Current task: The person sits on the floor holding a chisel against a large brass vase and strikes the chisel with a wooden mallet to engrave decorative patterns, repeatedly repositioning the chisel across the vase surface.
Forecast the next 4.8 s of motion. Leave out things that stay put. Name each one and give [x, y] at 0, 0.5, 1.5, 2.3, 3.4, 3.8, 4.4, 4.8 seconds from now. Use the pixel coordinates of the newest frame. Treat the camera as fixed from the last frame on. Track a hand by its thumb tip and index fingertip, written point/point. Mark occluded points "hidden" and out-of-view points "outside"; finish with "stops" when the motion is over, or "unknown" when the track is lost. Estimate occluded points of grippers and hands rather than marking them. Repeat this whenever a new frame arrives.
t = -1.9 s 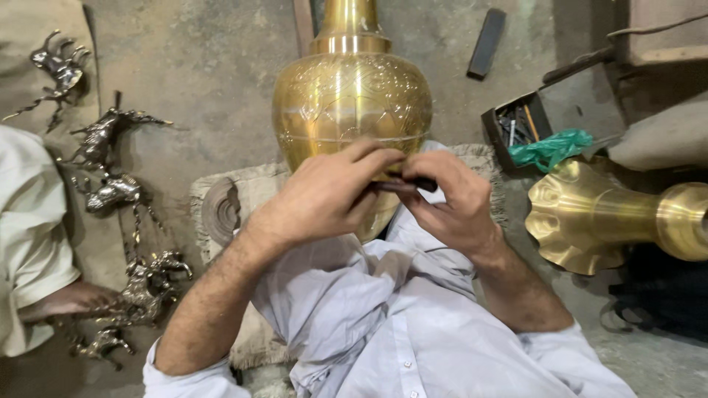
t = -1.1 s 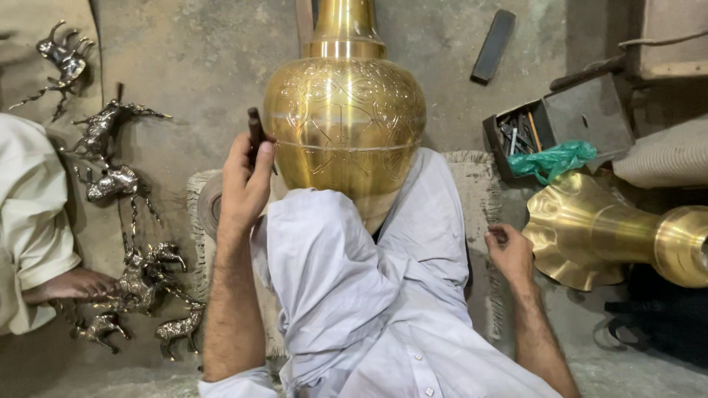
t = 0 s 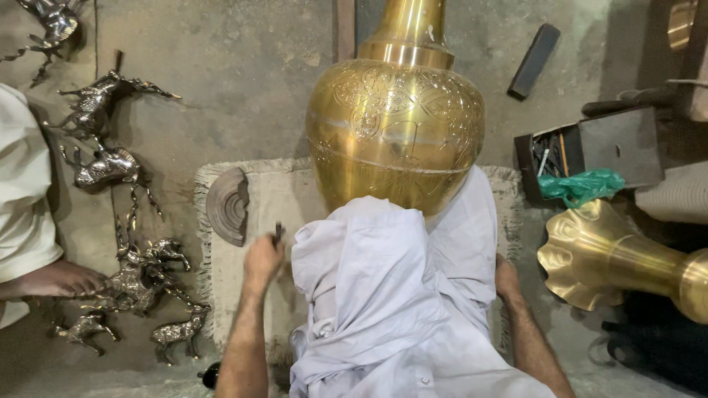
dark metal chisel: [277, 235] [257, 233] [338, 123] [423, 130] [427, 146] [425, 141] [413, 142] [411, 137]
small black-handled scriber: [276, 225] [276, 267] stops
flat wooden mallet stick: hidden [501, 267] [490, 232] [497, 185] [516, 169] [525, 162] [536, 145] [492, 145]
left hand: [292, 224]/[281, 222] [271, 217]/[261, 208] [344, 123]/[347, 99] [406, 147]/[432, 119] [407, 157]/[438, 139] [405, 157]/[439, 133] [395, 154]/[424, 135] [395, 154]/[418, 132]
right hand: [461, 245]/[476, 230] [473, 247]/[483, 234] [464, 228]/[468, 227] [492, 221]/[515, 195] [506, 196]/[532, 180] [508, 183]/[533, 168] [500, 172]/[526, 159] [503, 169]/[520, 147]

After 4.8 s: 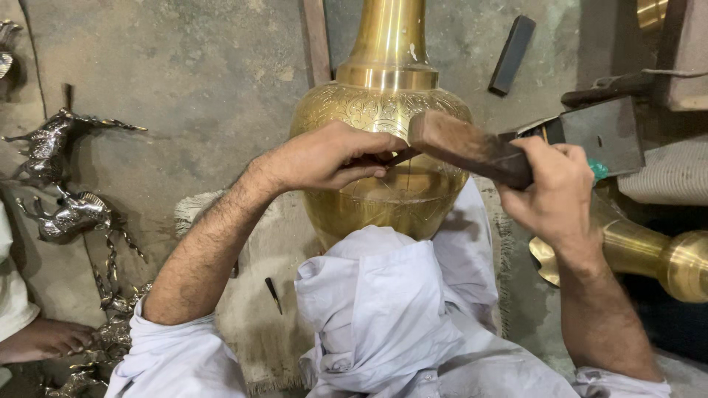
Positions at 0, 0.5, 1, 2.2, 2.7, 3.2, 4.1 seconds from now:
flat wooden mallet stick: [481, 153] [487, 152] [503, 137] [524, 122] [525, 121] [521, 117] [585, 84]
right hand: [494, 176]/[510, 154] [493, 170]/[507, 146] [499, 161]/[519, 139] [517, 149]/[536, 131] [520, 148]/[532, 128] [522, 144]/[537, 120] [514, 134]/[537, 122]

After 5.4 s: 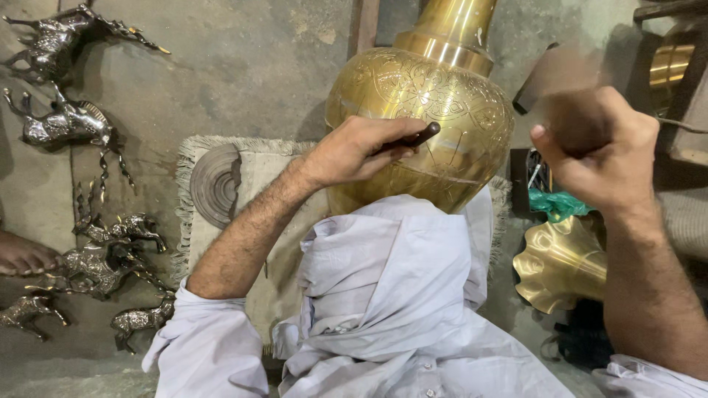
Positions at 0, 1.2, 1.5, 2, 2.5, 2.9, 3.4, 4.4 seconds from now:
dark metal chisel: [418, 136] [404, 143] [405, 136] [397, 133] [387, 140] [389, 148] [388, 155] [380, 158]
flat wooden mallet stick: [575, 105] [505, 122] [515, 96] [469, 77] [420, 77] [384, 99] [371, 116] [354, 119]
left hand: [407, 157]/[430, 124] [410, 156]/[423, 121] [410, 150]/[418, 118] [400, 148]/[399, 122] [396, 158]/[388, 139] [397, 159]/[388, 144] [394, 162]/[386, 150] [389, 162]/[385, 151]
right hand: [533, 131]/[556, 109] [546, 116]/[565, 94] [553, 104]/[565, 70] [530, 72]/[512, 39] [492, 56]/[471, 35] [451, 52]/[436, 46] [414, 80]/[399, 65] [375, 97]/[372, 78]

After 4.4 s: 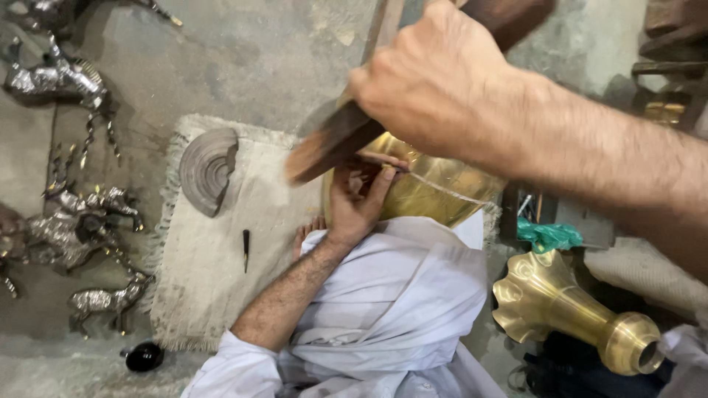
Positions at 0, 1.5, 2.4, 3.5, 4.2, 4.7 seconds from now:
flat wooden mallet stick: [365, 119] [336, 127] [374, 122] [385, 133] [373, 137] [390, 137]
left hand: [390, 170]/[387, 158] [394, 177]/[391, 166] stops
right hand: [390, 101]/[390, 81] [390, 117]/[387, 93] [398, 103]/[390, 84] [417, 112]/[411, 95] [407, 120]/[400, 98] [419, 112]/[419, 92]

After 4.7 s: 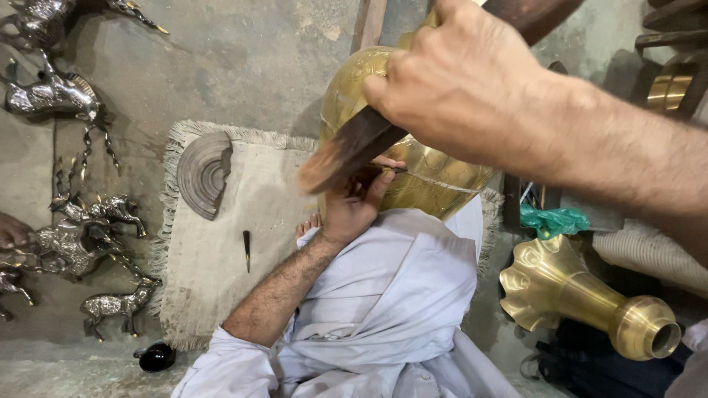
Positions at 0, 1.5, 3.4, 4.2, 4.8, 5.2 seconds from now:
dark metal chisel: [384, 168] [391, 166] [379, 124] [385, 112] [393, 115] [394, 114]
flat wooden mallet stick: [374, 130] [379, 129] [393, 63] [381, 10] [418, 50] [449, 8]
left hand: [389, 175]/[385, 164] [397, 176]/[397, 164] [385, 140]/[373, 105] [393, 135]/[388, 105] [398, 138]/[389, 101] [399, 137]/[390, 101]
right hand: [402, 104]/[400, 83] [428, 104]/[419, 89] [452, 40]/[440, 25] [452, 55]/[452, 18] [480, 59]/[474, 20] [496, 59]/[495, 18]

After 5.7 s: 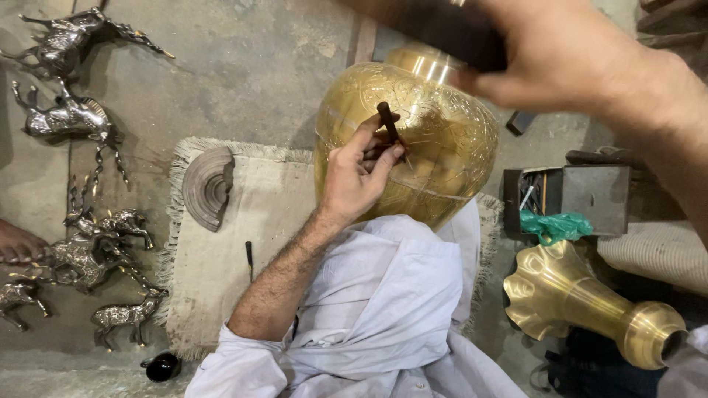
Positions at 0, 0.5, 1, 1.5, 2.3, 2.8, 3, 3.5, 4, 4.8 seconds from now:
dark metal chisel: [391, 126] [392, 134] [394, 135] [396, 139] [399, 143] [395, 148] [395, 146] [398, 152] [379, 119] [428, 175]
flat wooden mallet stick: [437, 27] [440, 32] [429, 47] [438, 56] [461, 92] [504, 51] [483, 66] [478, 100] [526, 199] [496, 206]
left hand: [395, 150]/[387, 115] [397, 150]/[390, 121] [399, 153]/[392, 125] [398, 156]/[394, 126] [404, 162]/[403, 133] [401, 167]/[401, 140] [398, 165]/[399, 135] [403, 171]/[405, 148] [381, 147]/[387, 115] [402, 181]/[438, 171]
right hand: [481, 79]/[475, 37] [467, 92]/[476, 45] [470, 86]/[474, 47] [484, 89]/[489, 53] [520, 100]/[530, 65] [526, 117]/[530, 75] [523, 111]/[530, 64] [540, 128]/[533, 91] [483, 220]/[501, 200] [493, 221]/[518, 208]

